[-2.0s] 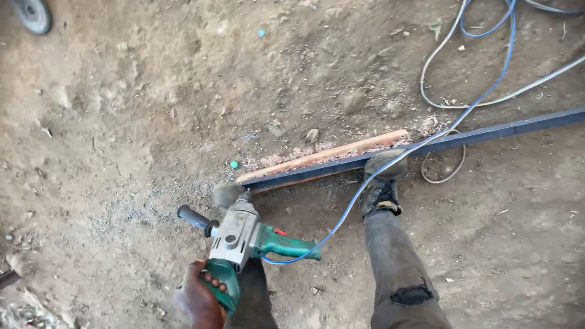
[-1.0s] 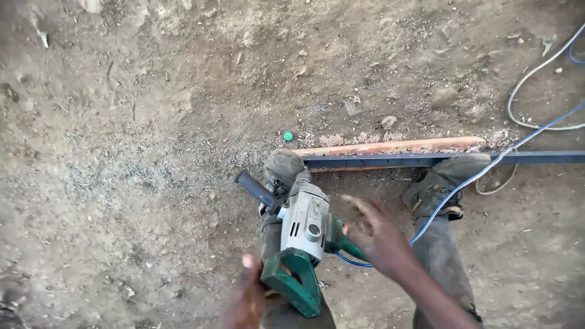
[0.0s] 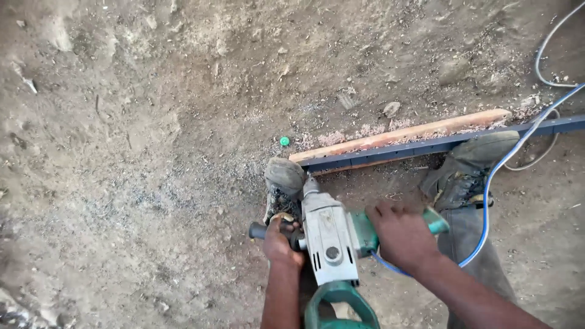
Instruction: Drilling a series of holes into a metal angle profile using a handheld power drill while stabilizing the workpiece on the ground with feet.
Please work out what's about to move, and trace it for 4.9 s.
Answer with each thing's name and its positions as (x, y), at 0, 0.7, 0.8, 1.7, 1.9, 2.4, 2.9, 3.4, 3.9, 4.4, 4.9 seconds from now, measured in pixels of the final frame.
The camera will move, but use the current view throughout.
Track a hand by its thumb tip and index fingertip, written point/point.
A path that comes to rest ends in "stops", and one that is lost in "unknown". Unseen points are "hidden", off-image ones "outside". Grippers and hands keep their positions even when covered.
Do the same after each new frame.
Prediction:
green and silver power drill: (329, 243) (320, 231) (321, 229) (320, 232) (319, 231) (316, 228) (335, 244) (360, 244) (363, 243) (363, 232) (365, 228)
left hand: (279, 217)/(281, 224) (267, 213)/(269, 219) (272, 213)/(274, 217) (271, 217)/(277, 220) (271, 219)/(276, 224) (276, 216)/(273, 216) (283, 215)/(280, 218) (312, 216)/(312, 212) (316, 210)/(315, 210) (312, 206)/(312, 204) (306, 200)/(310, 197)
right hand: (389, 233)/(373, 219) (373, 220)/(370, 215) (374, 225)/(372, 218) (376, 223)/(373, 219) (375, 220)/(374, 219) (370, 215)/(364, 209) (396, 245)/(387, 236) (416, 250)/(407, 237) (416, 248)/(405, 228) (414, 235)/(409, 222) (414, 229)/(406, 218)

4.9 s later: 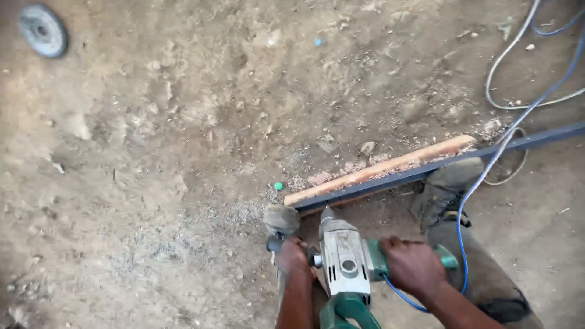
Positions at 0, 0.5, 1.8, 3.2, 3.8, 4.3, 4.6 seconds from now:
green and silver power drill: (346, 260) (341, 259) (373, 275) (381, 260) (380, 254) (375, 248) (381, 246)
left hand: (292, 242)/(295, 238) (292, 241)/(295, 240) (324, 252)/(327, 248) (331, 239)/(325, 239) (327, 235)/(324, 232) (328, 235)/(325, 234) (330, 234)/(334, 232)
right hand: (388, 257)/(382, 247) (392, 255)/(382, 242) (422, 281)/(411, 260) (430, 254)/(423, 243) (429, 251)/(420, 238) (430, 245)/(422, 235) (429, 238)/(423, 227)

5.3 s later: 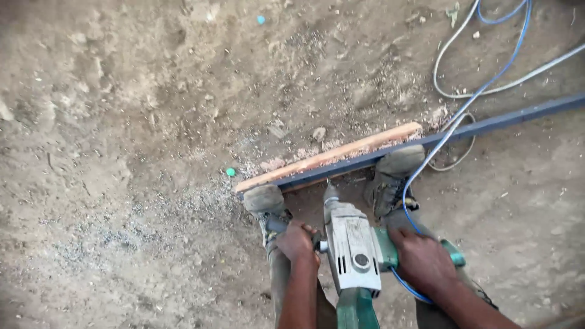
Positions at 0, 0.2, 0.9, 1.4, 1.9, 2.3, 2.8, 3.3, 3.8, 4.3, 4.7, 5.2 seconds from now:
green and silver power drill: (355, 252) (356, 248) (362, 246) (352, 240) (361, 234) (363, 236) (355, 224) (373, 240) (397, 236) (396, 230) (401, 232) (403, 221)
left hand: (302, 226)/(302, 229) (306, 225)/(307, 218) (308, 225)/(310, 220) (300, 239)/(295, 231) (303, 244)/(298, 238) (304, 224)/(305, 220) (315, 220)/(312, 220) (315, 221)/(316, 223) (344, 207)/(345, 204) (346, 205)/(346, 201) (347, 208)/(344, 207) (343, 207)/(342, 204)
right hand: (399, 252)/(395, 244) (403, 249)/(396, 238) (408, 238)/(400, 227) (405, 230)/(397, 222) (403, 229)/(399, 221) (404, 220)/(399, 213) (409, 208)/(399, 201) (419, 236)/(411, 226) (448, 240)/(435, 224) (447, 230)/(441, 221) (448, 225)/(443, 214) (450, 212)/(440, 201)

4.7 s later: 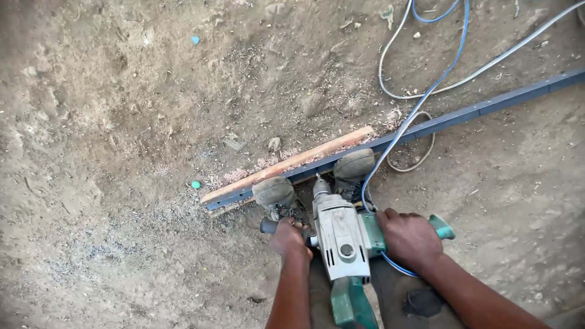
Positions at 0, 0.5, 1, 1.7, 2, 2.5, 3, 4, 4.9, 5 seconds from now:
green and silver power drill: (342, 243) (341, 233) (334, 228) (325, 232) (362, 257) (367, 233) (373, 234) (373, 222) (387, 221) (377, 221)
left hand: (291, 221)/(289, 221) (286, 221)/(286, 218) (282, 234)/(279, 236) (288, 219)/(298, 219) (302, 227)/(308, 228) (312, 204)/(317, 207) (316, 210)/(320, 212) (321, 229)/(318, 226) (327, 216)/(329, 218) (320, 214)/(321, 209)
right hand: (387, 235)/(383, 224) (386, 223)/(378, 212) (380, 215)/(378, 209) (382, 225)/(374, 214) (415, 258)/(402, 238) (416, 237)/(407, 223) (421, 222)/(418, 213) (427, 201)/(415, 194) (416, 205)/(418, 198) (422, 204)/(417, 196)

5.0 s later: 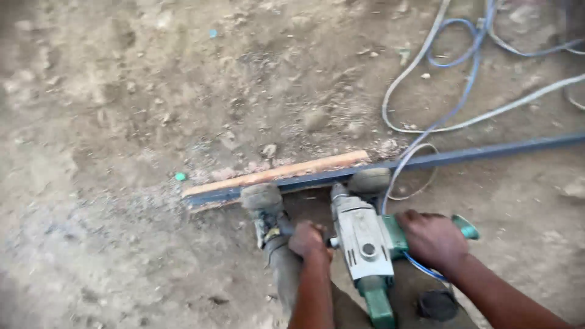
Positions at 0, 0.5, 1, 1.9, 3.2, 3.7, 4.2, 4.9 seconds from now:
green and silver power drill: (364, 244) (361, 279) (374, 283) (409, 249) (408, 249) (405, 247) (401, 246) (396, 244)
left hand: (309, 227)/(311, 223) (312, 240)/(313, 238) (321, 236)/(331, 245) (355, 217)/(359, 221) (343, 218)/(345, 215) (343, 222)/(345, 214) (344, 223)/(347, 217) (325, 227)/(336, 226)
right hand: (409, 237)/(406, 228) (403, 286)/(403, 271) (414, 302)/(409, 277) (450, 255)/(446, 246) (451, 242)/(443, 227) (453, 240)/(443, 227) (452, 241)/(445, 230) (453, 241)/(449, 232)

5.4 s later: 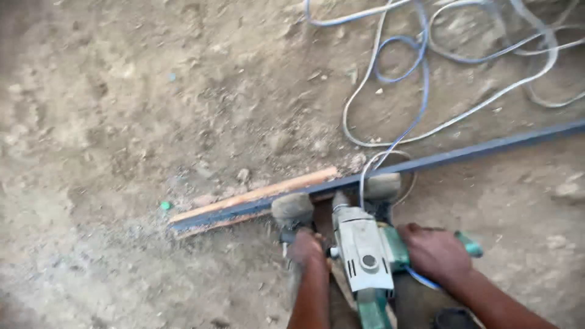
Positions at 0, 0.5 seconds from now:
green and silver power drill: (364, 256) (367, 285)
left hand: (315, 238)/(321, 241) (312, 253)/(314, 258)
right hand: (408, 245)/(407, 240) (426, 283)/(414, 266)

